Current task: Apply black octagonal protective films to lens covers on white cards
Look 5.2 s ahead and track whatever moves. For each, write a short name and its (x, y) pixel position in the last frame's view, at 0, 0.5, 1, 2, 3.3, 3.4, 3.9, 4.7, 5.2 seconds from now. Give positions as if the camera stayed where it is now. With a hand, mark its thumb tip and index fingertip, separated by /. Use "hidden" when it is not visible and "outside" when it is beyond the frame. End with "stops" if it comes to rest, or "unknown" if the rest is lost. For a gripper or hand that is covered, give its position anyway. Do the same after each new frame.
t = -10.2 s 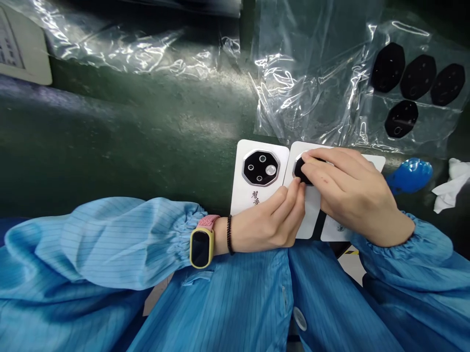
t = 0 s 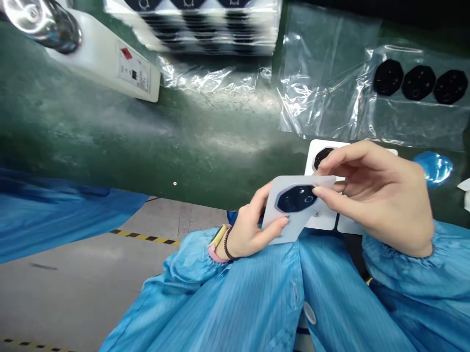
white card with lens cover: (352, 221) (352, 221) (352, 221) (352, 221) (366, 204) (377, 210) (334, 186) (339, 196) (329, 196)
white card with lens cover: (322, 186) (322, 186) (322, 186) (322, 186) (322, 186) (322, 186) (329, 208) (343, 253) (314, 248)
white card with lens cover: (292, 209) (303, 218) (333, 239) (332, 250) (294, 196) (296, 195) (315, 188) (320, 237) (301, 230)
black octagonal film: (297, 198) (319, 195) (359, 223) (358, 232) (301, 170) (305, 168) (328, 164) hidden hidden
crumpled white wipe: hidden outside (420, 200) (344, 231) (438, 207) stops
left hand: (287, 217)/(285, 181) (327, 221)/(321, 206) (363, 253)/(357, 226) (352, 261)/(359, 241) (315, 198)/(288, 151) (319, 196)/(292, 145) (332, 195)/(315, 144) (339, 205)/(337, 159) (334, 204)/(316, 164)
right hand: (314, 185)/(322, 176) outside (442, 214)/(450, 210) (364, 257)/(349, 254) (367, 236)/(381, 228) (377, 240)/(401, 239) (331, 234)/(323, 221) (386, 202)/(362, 181) (345, 201)/(348, 206)

